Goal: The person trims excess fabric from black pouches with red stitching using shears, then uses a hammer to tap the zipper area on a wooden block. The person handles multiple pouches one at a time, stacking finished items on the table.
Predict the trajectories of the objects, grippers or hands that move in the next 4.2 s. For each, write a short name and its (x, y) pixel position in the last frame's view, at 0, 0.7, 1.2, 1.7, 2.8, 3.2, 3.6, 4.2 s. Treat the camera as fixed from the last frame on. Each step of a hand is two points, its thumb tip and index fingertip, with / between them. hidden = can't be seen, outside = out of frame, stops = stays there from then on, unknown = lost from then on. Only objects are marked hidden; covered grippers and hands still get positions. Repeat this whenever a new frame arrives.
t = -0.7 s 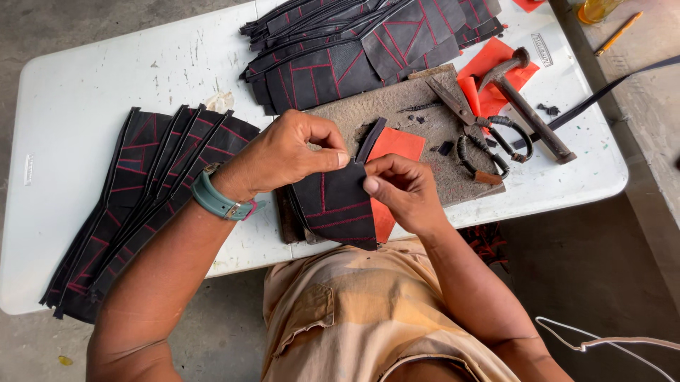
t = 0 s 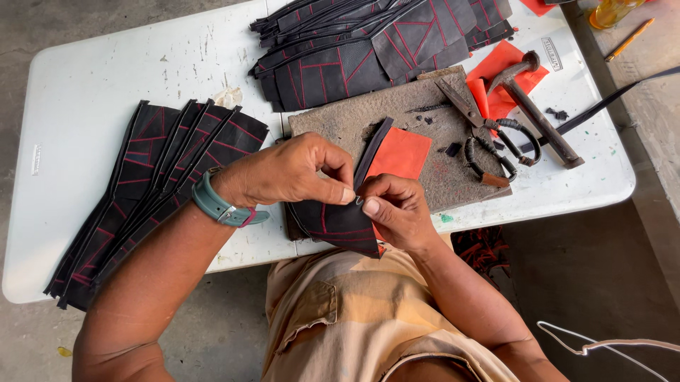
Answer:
black pouch panel with red stitching and orange backing: (359, 196) (360, 188) (277, 69) hidden (376, 175) (363, 192) (369, 196) (371, 193)
metal hammer: (530, 107) (530, 107) (530, 107) hidden (519, 106) (556, 105) (610, 124) (575, 138)
left hand: (350, 200)/(340, 201) (325, 164)/(326, 141) (184, 56)/(164, 37) unknown
right hand: (368, 204)/(368, 207) (396, 175)/(397, 179) (420, 212)/(436, 143) (541, 117)/(534, 104) (533, 137)/(537, 111) (570, 148)/(574, 134) (580, 146)/(603, 146) (562, 151)/(573, 157)

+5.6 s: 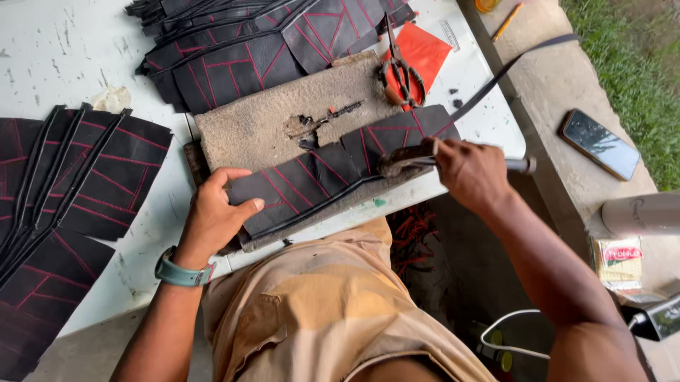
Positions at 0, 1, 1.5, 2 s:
metal hammer: (441, 160) (433, 125) (416, 149) (391, 162)
left hand: (257, 204)/(247, 175) (268, 199)/(256, 175) (269, 196)/(256, 174) (275, 197)/(261, 174)
right hand: (454, 147)/(446, 147) (436, 147)/(428, 140) (417, 149)/(405, 132) (394, 161)/(383, 148)

